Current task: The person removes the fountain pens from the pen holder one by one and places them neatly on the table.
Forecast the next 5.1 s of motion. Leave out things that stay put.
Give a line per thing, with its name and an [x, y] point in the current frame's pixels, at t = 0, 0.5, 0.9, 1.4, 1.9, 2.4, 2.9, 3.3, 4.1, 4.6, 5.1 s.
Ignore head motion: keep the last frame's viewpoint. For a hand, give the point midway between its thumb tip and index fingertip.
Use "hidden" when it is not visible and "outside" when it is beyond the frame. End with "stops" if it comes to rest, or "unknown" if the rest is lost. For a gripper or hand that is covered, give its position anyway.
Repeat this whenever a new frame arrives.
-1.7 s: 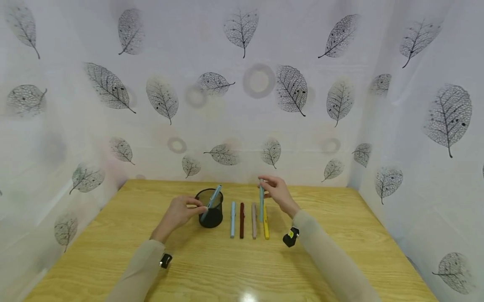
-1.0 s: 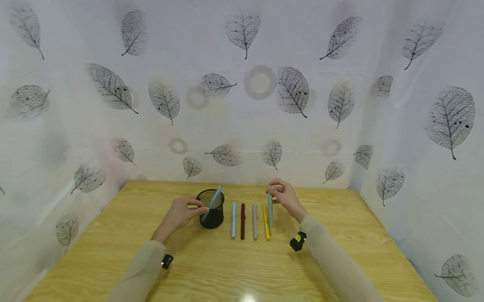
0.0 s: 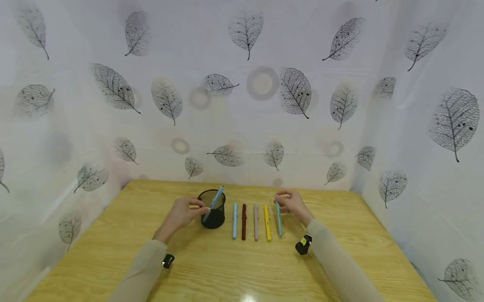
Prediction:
right hand: [276, 196] [277, 203] [277, 206] [276, 208] [274, 207] [276, 207] [277, 208] [278, 207] [275, 200] [265, 197] [253, 198]

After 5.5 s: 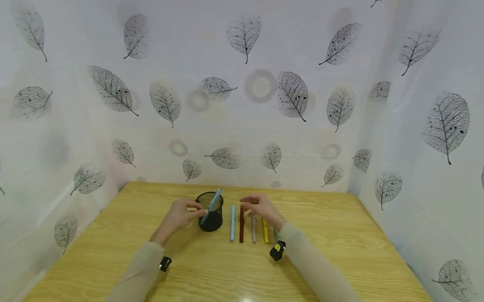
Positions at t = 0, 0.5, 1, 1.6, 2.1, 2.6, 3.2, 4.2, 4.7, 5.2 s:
light blue fountain pen: [212, 206] [212, 206] [212, 206] [212, 206] [212, 206] [212, 207] [210, 209] [211, 205] [216, 199] [220, 191]
right hand: [241, 203] [232, 202] [227, 199] [223, 194] [218, 190] [215, 193] [212, 196] [213, 197] [220, 188] [228, 180]

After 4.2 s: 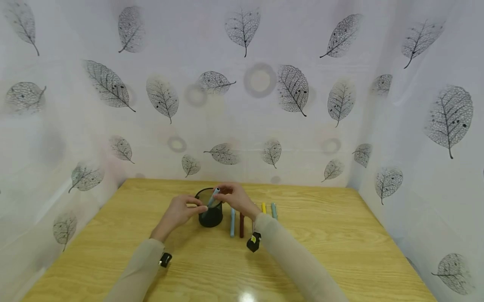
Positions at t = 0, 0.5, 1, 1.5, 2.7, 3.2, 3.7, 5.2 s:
light blue fountain pen: [211, 202] [215, 196] [220, 188] [226, 185] [245, 193] [254, 198] [264, 201] [287, 215]
right hand: [213, 194] [219, 184] [227, 177] [233, 174] [247, 173] [253, 176] [260, 179] [282, 195]

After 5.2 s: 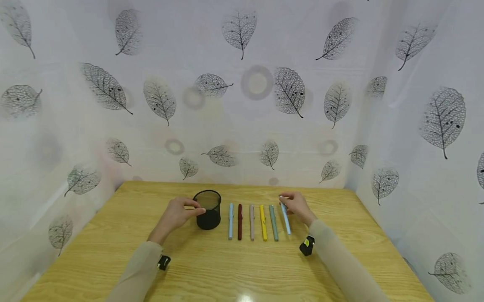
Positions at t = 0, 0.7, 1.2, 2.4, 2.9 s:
right hand: [280, 197] [280, 203] stops

